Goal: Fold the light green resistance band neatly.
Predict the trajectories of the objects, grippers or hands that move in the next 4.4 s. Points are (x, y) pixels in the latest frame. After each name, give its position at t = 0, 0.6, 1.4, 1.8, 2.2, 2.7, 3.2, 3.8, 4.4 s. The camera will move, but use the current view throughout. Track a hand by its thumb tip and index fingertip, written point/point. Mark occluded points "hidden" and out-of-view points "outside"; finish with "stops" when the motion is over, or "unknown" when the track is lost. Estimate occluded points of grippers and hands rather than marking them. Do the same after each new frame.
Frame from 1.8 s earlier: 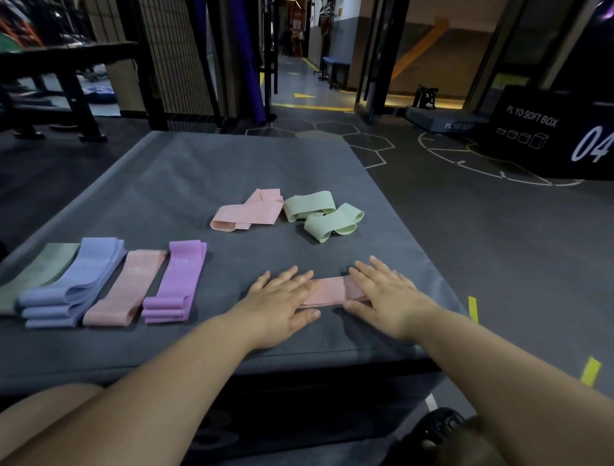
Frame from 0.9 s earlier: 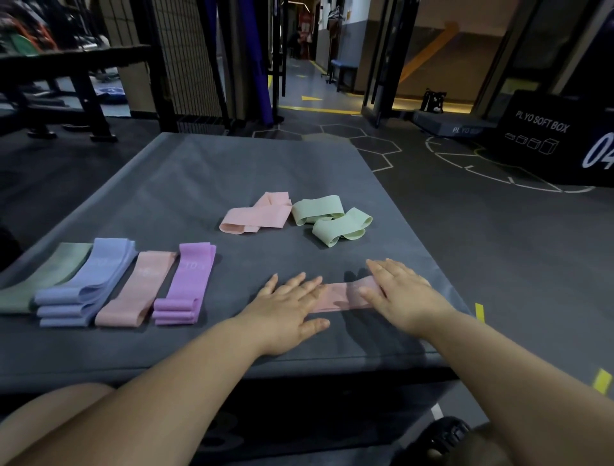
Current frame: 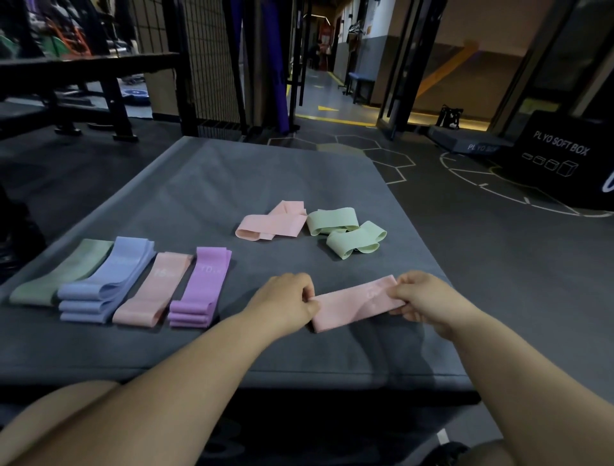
pink resistance band: (356, 303) (298, 294) (147, 273) (150, 283) (157, 285) (153, 288) (151, 289) (156, 287) (157, 283)
left hand: (316, 298)/(311, 297) (263, 314)/(265, 306) (109, 303)/(89, 309) (110, 294)/(94, 297) (111, 295)/(100, 297) (118, 301)/(128, 294) (125, 296)/(137, 293) (124, 286)/(139, 276) (266, 273)/(273, 261)
right hand: (389, 292)/(394, 293) (331, 272)/(332, 264) (169, 237)/(166, 233) (182, 246)/(169, 250) (187, 250)/(180, 244) (160, 263)/(158, 245) (135, 282)/(161, 247) (160, 265)/(162, 241) (306, 257)/(312, 238)

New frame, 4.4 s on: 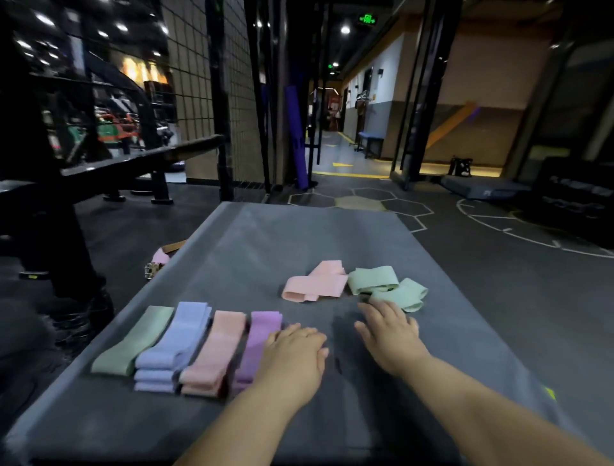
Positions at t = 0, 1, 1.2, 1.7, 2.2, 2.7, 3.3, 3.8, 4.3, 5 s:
light green resistance band: (401, 295) (371, 336) (386, 346) (396, 355) (402, 357) (398, 353) (392, 354) (384, 359) (374, 355) (368, 357)
left hand: (324, 339)/(328, 325) (381, 360)/(362, 311) (397, 372)/(377, 324) (417, 369)/(396, 334) (410, 360)/(381, 319) (382, 360)/(374, 337) (367, 339)/(378, 341) (349, 343)/(383, 341) (358, 346)/(372, 344) (365, 327)/(369, 325)
right hand: (357, 319)/(359, 299) (384, 327)/(399, 345) (403, 334)/(415, 356) (419, 333)/(407, 348) (420, 329)/(408, 348) (429, 331)/(429, 336) (422, 333)/(425, 335) (415, 353)/(411, 351) (414, 369)/(399, 367) (391, 351)/(383, 362)

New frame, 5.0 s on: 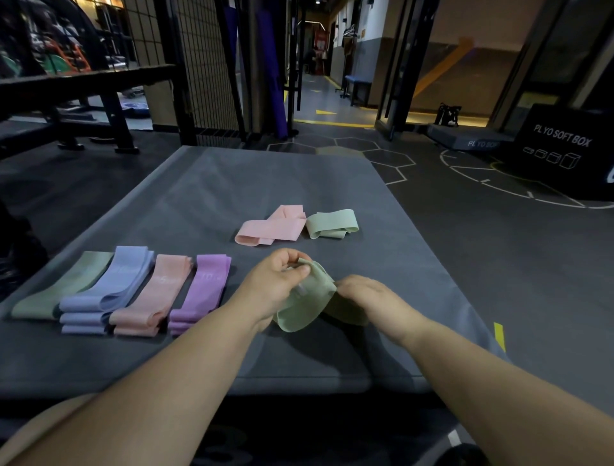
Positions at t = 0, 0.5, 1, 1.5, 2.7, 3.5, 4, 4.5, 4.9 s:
light green resistance band: (317, 297) (323, 294) (345, 276) (347, 274) (343, 298) (345, 287) (347, 289) (350, 290) (350, 283)
left hand: (308, 266)/(311, 264) (303, 264)/(303, 264) (282, 261)/(278, 258) (281, 264)/(283, 257) (275, 266)/(277, 268) (273, 265)/(275, 267) (273, 265)/(276, 269) (273, 263)/(270, 265) (267, 259)/(268, 261)
right hand: (330, 288)/(324, 299) (338, 286)/(341, 289) (408, 260)/(406, 258) (409, 270)/(416, 261) (398, 296)/(384, 281) (408, 290)/(403, 282) (407, 276)/(406, 273) (411, 285)/(409, 276) (411, 269)/(422, 274)

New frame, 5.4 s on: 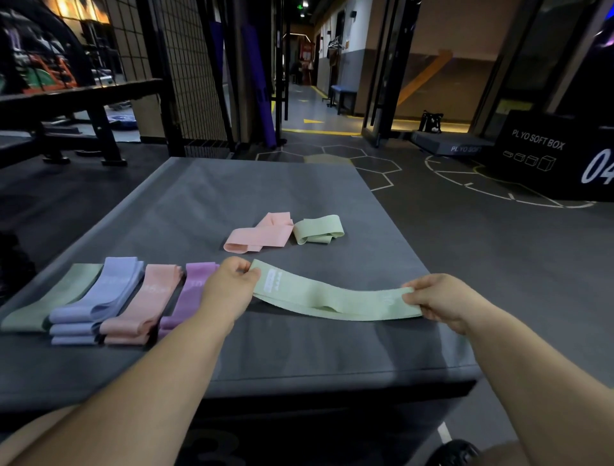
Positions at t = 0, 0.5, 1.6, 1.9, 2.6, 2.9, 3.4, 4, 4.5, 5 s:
light green resistance band: (334, 300) (338, 283) (330, 304) (322, 305) (326, 304) (328, 304) (319, 305) (362, 299) (297, 289) (312, 291)
left hand: (255, 267)/(254, 270) (256, 270)/(257, 269) (259, 298)/(255, 279) (296, 305)/(288, 278) (296, 307)/(288, 279) (295, 307)/(287, 280) (264, 301)/(253, 291) (292, 300)/(276, 260) (297, 318)/(279, 265) (298, 320)/(290, 274)
right hand: (405, 300)/(400, 293) (414, 286)/(415, 283) (406, 292)/(389, 283) (326, 301)/(322, 283) (355, 313)/(360, 279) (362, 310)/(364, 279) (353, 292)/(350, 275) (288, 277)/(292, 298) (296, 275)/(293, 278) (330, 273)/(328, 275)

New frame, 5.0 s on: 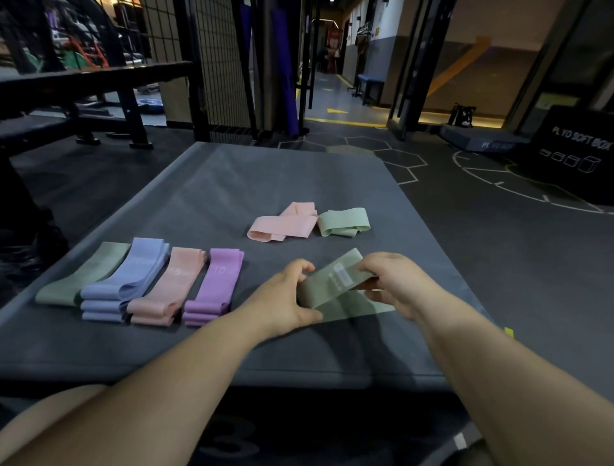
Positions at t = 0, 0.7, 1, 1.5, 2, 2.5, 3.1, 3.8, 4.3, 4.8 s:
light green resistance band: (338, 285) (356, 299) (357, 302) (356, 301) (353, 286) (352, 294) stops
left hand: (322, 314)/(316, 266) (335, 319)/(319, 278) (338, 314)/(318, 296) (320, 300)/(308, 291) (314, 288)/(309, 275) (302, 292)/(323, 276) (332, 300)/(342, 280) (331, 312)/(337, 282) (332, 315)/(336, 283) (337, 317)/(336, 283)
right hand: (357, 269)/(357, 270) (397, 294)/(398, 294) (402, 297)/(404, 297) (399, 298)/(399, 294) (393, 285)/(391, 276) (392, 286)/(375, 280) (384, 289)/(365, 273) (365, 302)/(372, 270) (364, 303)/(371, 272) (389, 282)/(395, 283)

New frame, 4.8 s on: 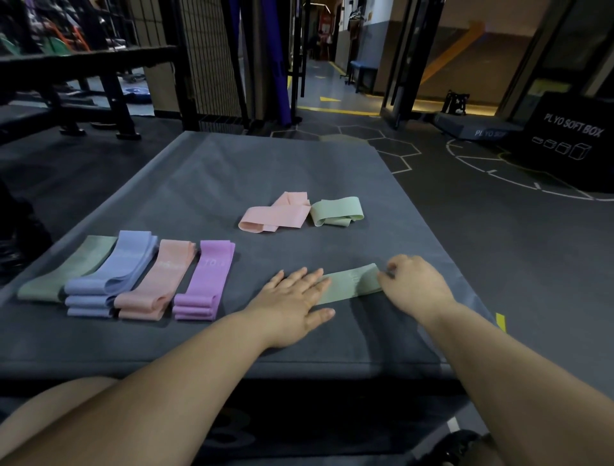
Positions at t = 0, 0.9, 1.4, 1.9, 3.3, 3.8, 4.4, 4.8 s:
light green resistance band: (343, 284) (332, 268) (255, 253) (126, 234) (99, 270) (98, 272) (95, 269) (67, 277)
left hand: (330, 307)/(329, 273) (307, 281)/(293, 267) (214, 269)/(208, 272) (53, 251)/(56, 263) (17, 278)/(27, 272) (25, 292)/(29, 290) (29, 274)/(36, 263) (114, 237)/(112, 224)
right hand: (382, 270)/(388, 271) (369, 251)/(370, 249) (280, 225)/(281, 225) (144, 202)/(144, 197) (100, 233)/(98, 229) (94, 232)/(92, 230) (89, 228)/(91, 217) (168, 222)/(170, 222)

